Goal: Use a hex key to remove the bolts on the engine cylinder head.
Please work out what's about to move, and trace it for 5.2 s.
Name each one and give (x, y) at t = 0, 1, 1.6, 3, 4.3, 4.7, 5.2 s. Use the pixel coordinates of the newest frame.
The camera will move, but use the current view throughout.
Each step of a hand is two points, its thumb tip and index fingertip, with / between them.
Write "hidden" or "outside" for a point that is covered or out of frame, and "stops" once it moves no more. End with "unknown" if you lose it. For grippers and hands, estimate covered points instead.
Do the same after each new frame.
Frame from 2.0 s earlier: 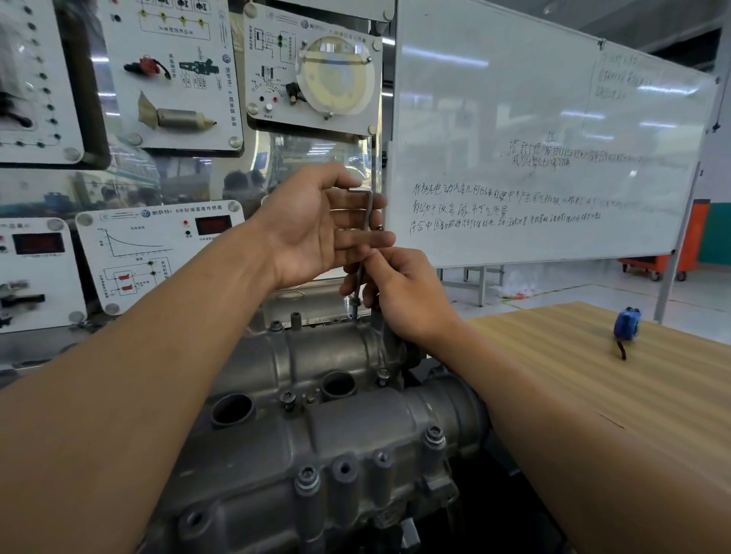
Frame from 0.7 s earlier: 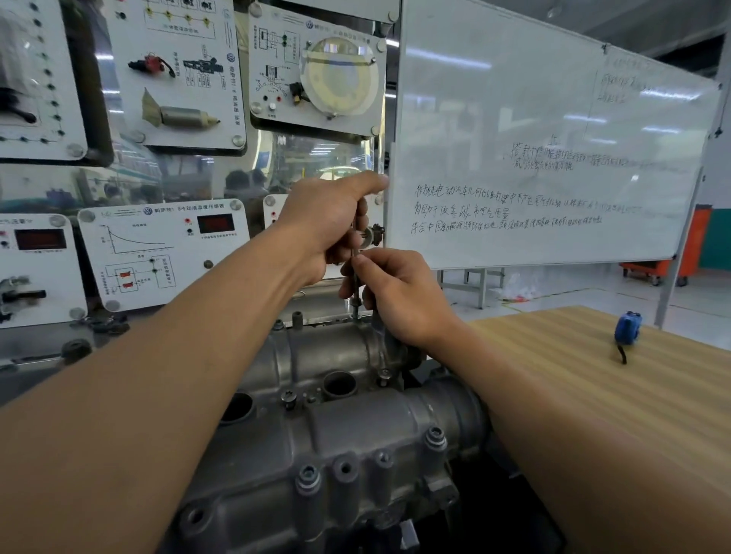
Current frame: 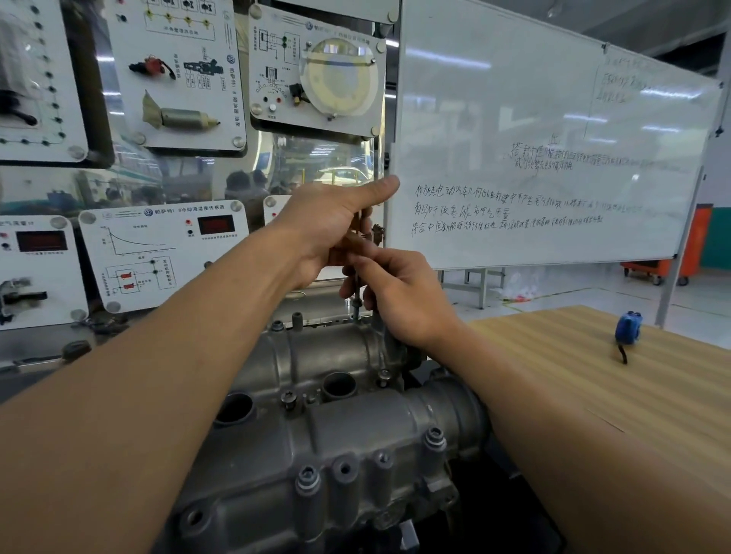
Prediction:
silver L-shaped hex key: (358, 249) (352, 253) (361, 245) (278, 258) (269, 258) stops
left hand: (402, 184)/(374, 210) (377, 175)/(365, 200) (349, 295)/(353, 293) (263, 190)/(300, 215) (314, 199)/(285, 216) (267, 198)/(301, 207) (302, 200)/(310, 215)
right hand: (356, 251)/(341, 278) (352, 254)/(342, 284) (359, 252)/(349, 274) (275, 281)/(289, 307) (265, 276)/(278, 296) (266, 273)/(292, 300) (264, 275)/(276, 293)

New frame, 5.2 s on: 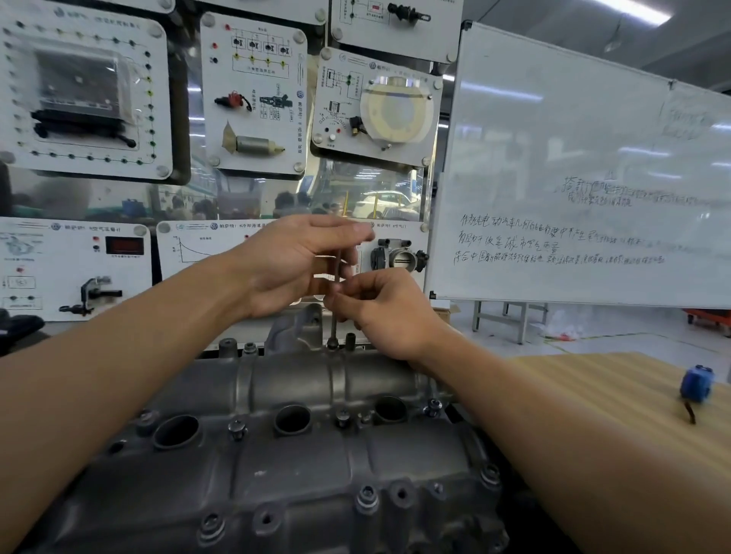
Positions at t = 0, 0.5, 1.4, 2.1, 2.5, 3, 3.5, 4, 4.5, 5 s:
left hand: (372, 231)/(376, 244) (332, 226)/(370, 240) (340, 228)/(354, 240) (351, 219)/(355, 229) (328, 224)/(366, 222) (369, 224)/(376, 221) (337, 227)/(368, 212) (366, 224)/(359, 230) (333, 223)/(365, 212) (364, 219)/(358, 227)
right hand: (326, 295)/(335, 313) (325, 301)/(334, 321) (320, 293)/(329, 318) (326, 287)/(336, 317) (337, 284)/(329, 305) (323, 290)/(339, 319) (336, 284)/(335, 309) (325, 291)/(336, 316) (330, 280)/(346, 314) (324, 287)/(335, 318)

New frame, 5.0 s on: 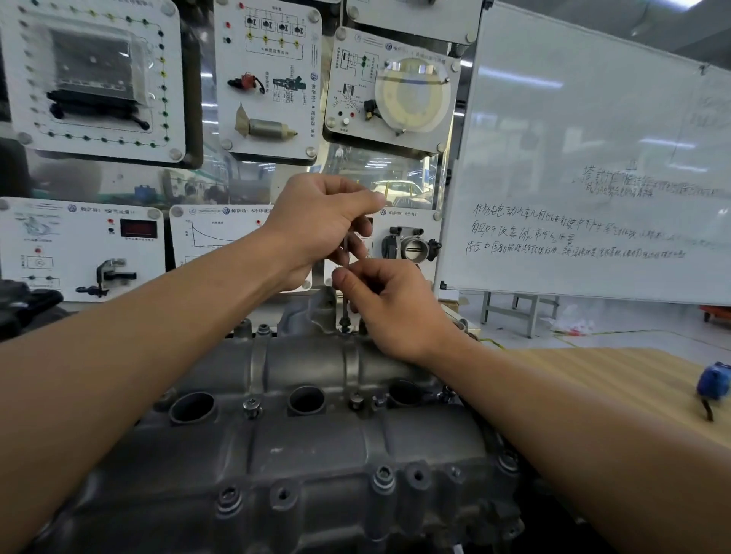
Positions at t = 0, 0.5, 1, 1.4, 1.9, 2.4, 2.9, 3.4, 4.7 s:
left hand: (381, 201)/(374, 209) (373, 208)/(392, 201) (366, 198)/(373, 202) (362, 202)/(387, 187) (377, 196)/(376, 200) (381, 202)/(394, 184) (342, 199)/(363, 190) (378, 202)/(394, 184) (368, 197)/(375, 199)
right hand: (339, 270)/(349, 301) (354, 264)/(351, 293) (343, 270)/(349, 302) (355, 258)/(345, 290) (340, 264)/(349, 300) (353, 258)/(345, 288) (344, 264)/(339, 295) (352, 258)/(352, 293) (346, 260)/(339, 295)

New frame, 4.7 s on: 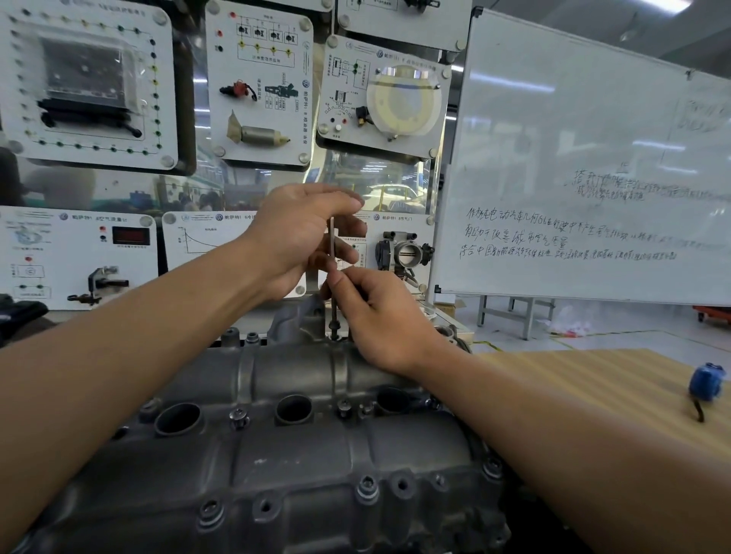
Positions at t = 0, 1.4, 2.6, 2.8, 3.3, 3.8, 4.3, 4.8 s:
left hand: (355, 205)/(363, 206) (330, 208)/(368, 192) (347, 198)/(381, 194) (354, 207)/(393, 189) (378, 196)/(387, 222) (344, 204)/(383, 206) (356, 198)/(364, 218) (350, 221)/(388, 219)

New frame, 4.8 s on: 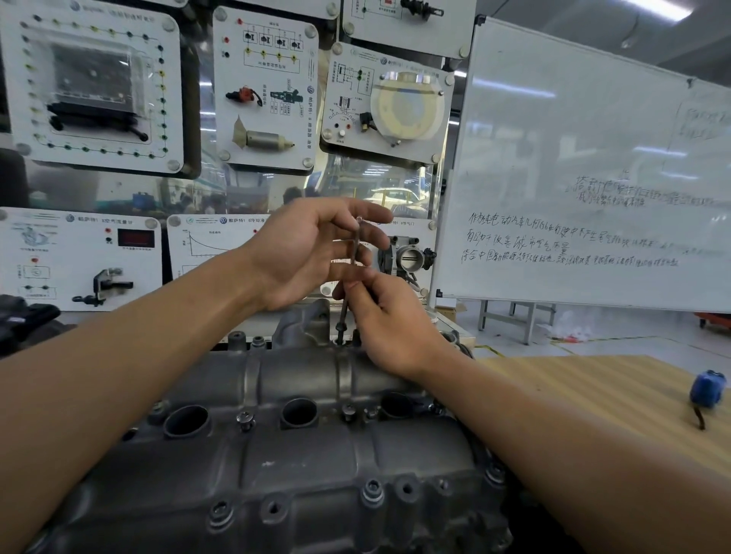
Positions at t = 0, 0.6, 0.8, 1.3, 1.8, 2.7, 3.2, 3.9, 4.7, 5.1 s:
silver L-shaped hex key: (351, 267) (339, 268) (339, 267) (287, 206) (267, 280) (256, 275) (253, 277) (256, 278) (260, 278) (249, 277)
left hand: (356, 228)/(394, 226) (370, 204)/(372, 225) (335, 212)/(370, 215) (290, 123)/(331, 156) (278, 215)/(299, 243) (265, 214)/(279, 231) (268, 213)/(284, 235) (291, 210)/(285, 235) (298, 214)/(306, 223) (278, 209)/(292, 232)
right hand: (349, 272)/(344, 303) (338, 275)/(338, 310) (336, 283)/(333, 306) (286, 228)/(273, 255) (259, 295)/(265, 318) (251, 295)/(252, 317) (243, 294)/(261, 318) (248, 289)/(280, 315) (251, 288)/(264, 311) (246, 296)/(266, 316)

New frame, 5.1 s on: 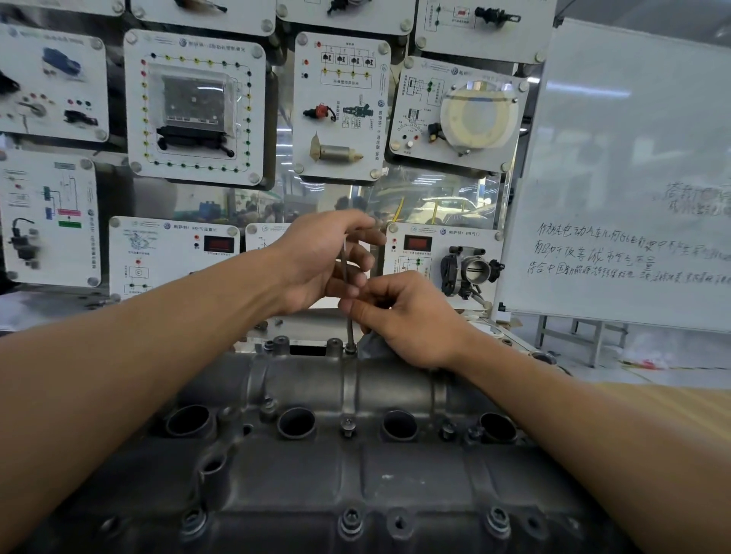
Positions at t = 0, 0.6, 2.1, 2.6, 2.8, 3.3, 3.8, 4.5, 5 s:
silver L-shaped hex key: (346, 287) (369, 288) (361, 292) (351, 293) (355, 289) (374, 283) (358, 286) (360, 285) (365, 287)
left hand: (375, 221)/(387, 244) (369, 232)/(401, 222) (417, 236)/(414, 238) (384, 221)/(402, 240) (374, 227)/(404, 234) (403, 238)/(424, 231) (404, 233)/(395, 238) (370, 273)/(378, 272) (383, 281)/(376, 278)
right hand: (342, 304)/(362, 325) (346, 300)/(364, 324) (349, 298)/(373, 320) (342, 297)/(356, 323) (342, 305)/(356, 321) (353, 302)/(367, 321) (351, 293)/(357, 311) (353, 297)/(358, 322) (350, 307)/(360, 314)

